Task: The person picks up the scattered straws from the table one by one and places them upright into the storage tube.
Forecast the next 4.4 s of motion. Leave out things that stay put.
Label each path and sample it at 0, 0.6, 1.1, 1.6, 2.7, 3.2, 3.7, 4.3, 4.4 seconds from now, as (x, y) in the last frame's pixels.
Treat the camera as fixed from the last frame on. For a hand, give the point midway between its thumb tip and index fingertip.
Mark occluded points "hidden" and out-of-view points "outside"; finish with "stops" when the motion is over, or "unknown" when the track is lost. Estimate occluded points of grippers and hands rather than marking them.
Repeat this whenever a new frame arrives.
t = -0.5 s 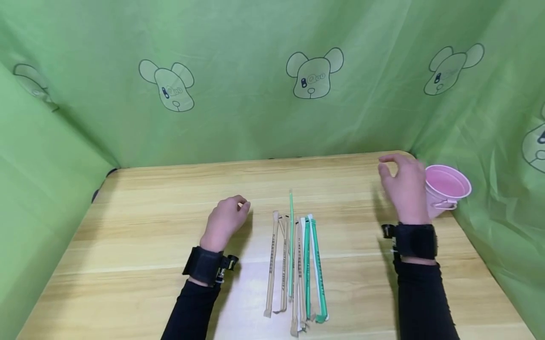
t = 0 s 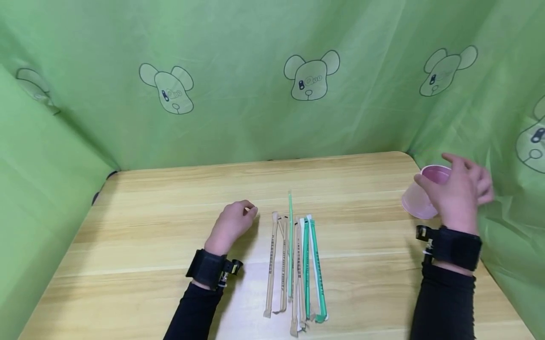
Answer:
small pink bucket: (425, 192) (427, 187) (373, 169) (319, 175) (300, 182) stops
brown paper-wrapped straw: (271, 264) (271, 264) (271, 264) (271, 264) (265, 267) (261, 262) (262, 238) (267, 180) (267, 179)
left hand: (259, 210) (269, 216) (272, 217) (274, 218) (275, 222) (271, 225) (271, 199) (261, 160) (261, 161)
right hand: (433, 166) (444, 178) (382, 162) (325, 168) (317, 166) (330, 166) (322, 201) (307, 223) (307, 224)

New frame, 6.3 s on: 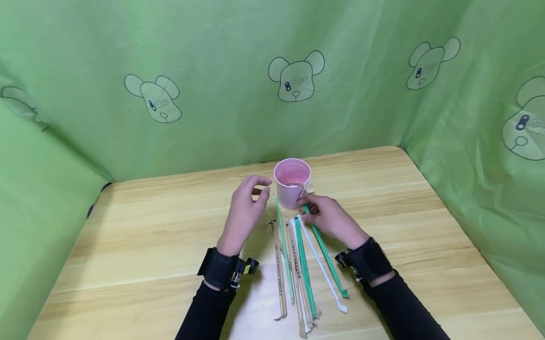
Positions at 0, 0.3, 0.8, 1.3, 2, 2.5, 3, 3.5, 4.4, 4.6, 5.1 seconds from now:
green paper-wrapped straw: (325, 251) (325, 253) (325, 246) (325, 225) (332, 178) (332, 156) (318, 166) (310, 172) (306, 178) stops
brown paper-wrapped straw: (279, 269) (279, 269) (279, 269) (279, 269) (279, 269) (280, 270) (269, 269) (267, 266) (257, 239) (255, 225) (256, 198)
left hand: (272, 186) (270, 204) (276, 216) (276, 218) (276, 229) (277, 228) (276, 227) (274, 223) (263, 200) (257, 189) (250, 175)
right hand: (302, 210) (303, 211) (315, 200) (324, 185) (343, 158) (346, 147) (327, 155) (314, 162) (317, 163) (323, 158) (325, 158)

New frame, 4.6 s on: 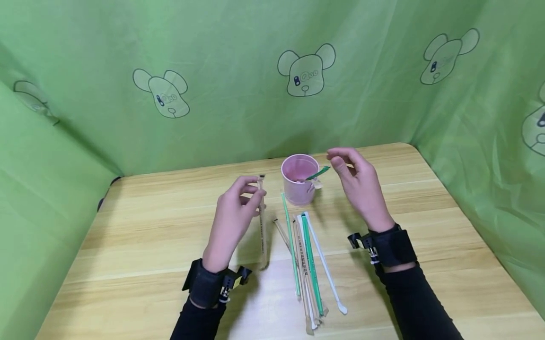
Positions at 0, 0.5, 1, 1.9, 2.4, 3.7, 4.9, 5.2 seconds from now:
brown paper-wrapped straw: (262, 222) (264, 195) (264, 172) (279, 170) (300, 179) (307, 181) stops
white paper-wrapped straw: (324, 263) (324, 263) (324, 263) (325, 265) (323, 265) (334, 250) (351, 201) (350, 192)
left hand: (265, 186) (258, 171) (251, 157) (267, 158) (293, 175) (279, 212) (276, 223) (274, 222)
right hand: (332, 155) (335, 155) (336, 170) (306, 213) (306, 219) (311, 204) (344, 169) (351, 164)

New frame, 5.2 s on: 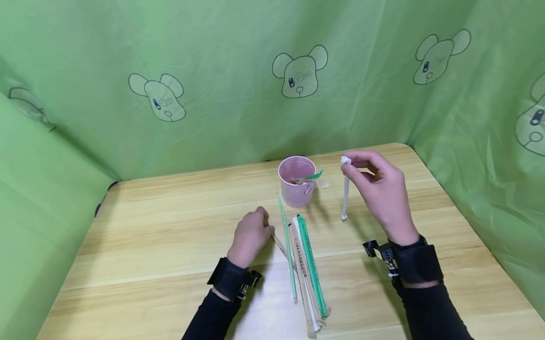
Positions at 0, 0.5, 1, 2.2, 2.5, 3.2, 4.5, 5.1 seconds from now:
white paper-wrapped straw: (346, 190) (341, 167) (339, 165) (310, 176) stops
thin light green straw: (288, 247) (288, 247) (281, 248) (273, 249) (271, 244) (254, 210) (256, 164) (282, 172)
left hand: (272, 224) (273, 227) (282, 229) (280, 228) (279, 225) (262, 203) (269, 166) (286, 177)
right hand: (346, 162) (356, 160) (361, 160) (319, 174) (322, 172) (322, 175) (323, 179) (308, 204)

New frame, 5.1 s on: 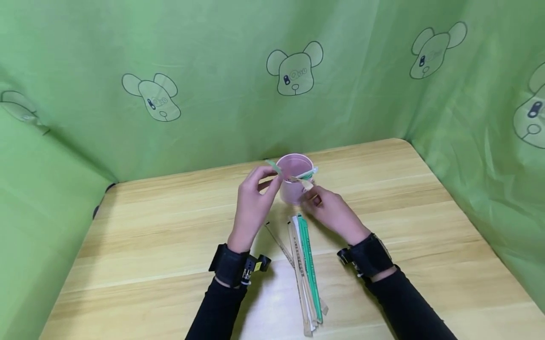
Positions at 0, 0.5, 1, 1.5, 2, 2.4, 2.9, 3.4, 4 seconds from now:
thin light green straw: (278, 170) (290, 179) stops
green paper-wrapped straw: (313, 267) (316, 269) (326, 256) (329, 252) (336, 240) (335, 220) (334, 185) (340, 163) (344, 154)
green paper-wrapped straw: (309, 268) (309, 268) (323, 257) stops
left hand: (283, 175) (270, 204) (273, 221) (275, 222) (276, 223) stops
right hand: (306, 201) (301, 216) (305, 205) (302, 209) (309, 205) (322, 177) (342, 157) (359, 145) (377, 130)

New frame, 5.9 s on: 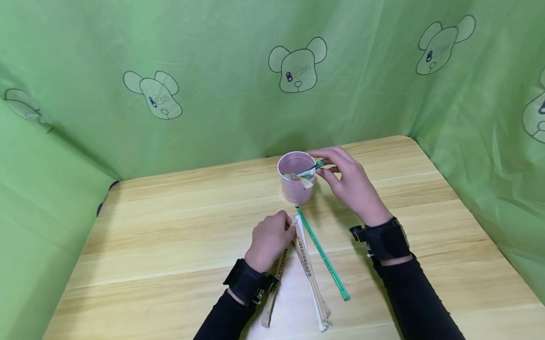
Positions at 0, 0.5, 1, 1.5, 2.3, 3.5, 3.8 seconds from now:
brown paper-wrapped straw: (278, 275) (273, 269) (271, 242) (275, 209) (247, 171) (280, 177) (280, 177)
left hand: (294, 228) (291, 224) (287, 201) (273, 178) (226, 170) (274, 178) (277, 193)
right hand: (316, 164) (317, 163) (321, 163) (323, 164) (317, 172) (305, 208) (304, 215)

